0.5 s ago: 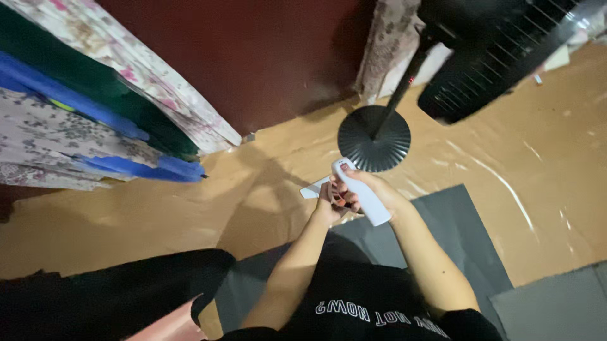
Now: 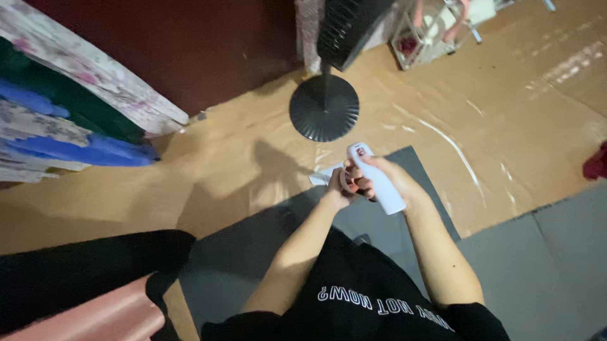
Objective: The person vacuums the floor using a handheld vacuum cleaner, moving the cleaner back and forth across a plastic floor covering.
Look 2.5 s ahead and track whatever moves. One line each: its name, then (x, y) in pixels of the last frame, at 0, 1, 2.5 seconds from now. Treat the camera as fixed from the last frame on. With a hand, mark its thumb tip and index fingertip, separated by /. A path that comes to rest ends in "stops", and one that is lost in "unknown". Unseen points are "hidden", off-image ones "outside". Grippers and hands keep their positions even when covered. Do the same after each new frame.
white handheld stick vacuum cleaner: (366, 177) (442, 173) (522, 105)
left hand: (346, 166)/(352, 168) (406, 150)/(425, 157) (494, 101)/(494, 104)
right hand: (367, 159)/(351, 164) (464, 150)/(441, 146) (558, 104)/(553, 106)

